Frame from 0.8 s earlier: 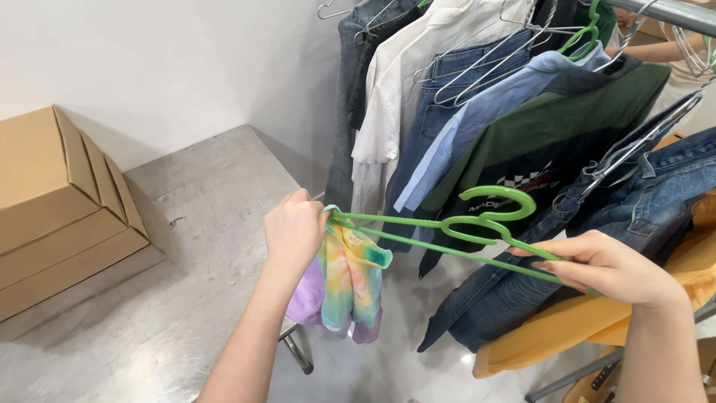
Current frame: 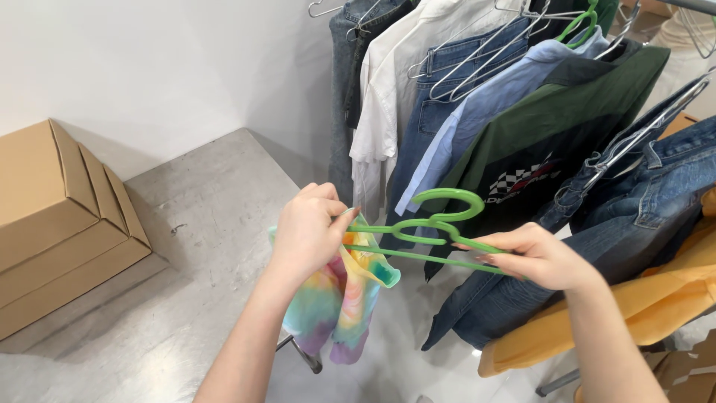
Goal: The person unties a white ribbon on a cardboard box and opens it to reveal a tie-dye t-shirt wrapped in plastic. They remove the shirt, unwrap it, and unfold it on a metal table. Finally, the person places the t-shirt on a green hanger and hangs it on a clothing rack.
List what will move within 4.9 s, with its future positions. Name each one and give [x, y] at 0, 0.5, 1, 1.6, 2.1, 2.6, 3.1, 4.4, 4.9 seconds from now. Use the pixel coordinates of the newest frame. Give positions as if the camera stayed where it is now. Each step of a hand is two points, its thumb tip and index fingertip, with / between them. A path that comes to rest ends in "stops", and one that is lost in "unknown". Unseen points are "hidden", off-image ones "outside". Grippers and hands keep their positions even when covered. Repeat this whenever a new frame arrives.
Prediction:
tie-dye t-shirt: [333, 289] [326, 265] [331, 278] [317, 289] [318, 298] [332, 296] [349, 294] [387, 305] [393, 304]
green plastic hanger: [423, 236] [390, 238] [389, 233] [352, 226] [310, 248] [309, 257] [351, 249] [398, 256] [422, 252]
left hand: [353, 210]/[335, 234] [378, 202]/[374, 223] [372, 224]/[358, 232] [331, 224]/[325, 235] [288, 257]/[267, 276] [293, 267]/[274, 287] [335, 261]/[316, 285] [298, 287]/[294, 299] [277, 291]/[283, 304]
right hand: [487, 258]/[461, 246] [439, 265]/[420, 254] [462, 237]/[435, 236] [381, 267]/[386, 267] [429, 235]/[437, 241] [435, 223]/[453, 234] [408, 244]/[423, 262] [449, 266]/[450, 274] [472, 260]/[475, 271]

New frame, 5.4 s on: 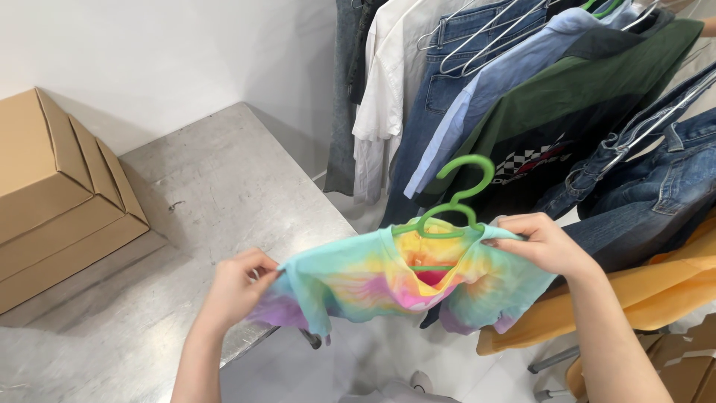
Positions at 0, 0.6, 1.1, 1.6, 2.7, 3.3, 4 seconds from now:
tie-dye t-shirt: [403, 285] [414, 263] [419, 285] [481, 293] [514, 209] [517, 211] [509, 142]
green plastic hanger: [445, 224] [458, 216] [471, 242] [554, 233] [640, 52] [703, 84] outside
left hand: [279, 274]/[280, 279] [292, 247]/[279, 220] [344, 230]/[352, 228] [427, 208]/[422, 177] [422, 230]/[420, 222] [421, 231]/[419, 225] [418, 222]/[416, 213]
right hand: [494, 242]/[486, 248] [501, 245]/[501, 255] [508, 282]/[515, 295] [569, 314]/[554, 308] [593, 79]/[587, 107] [630, 111]/[616, 150] [642, 20]/[630, 51]

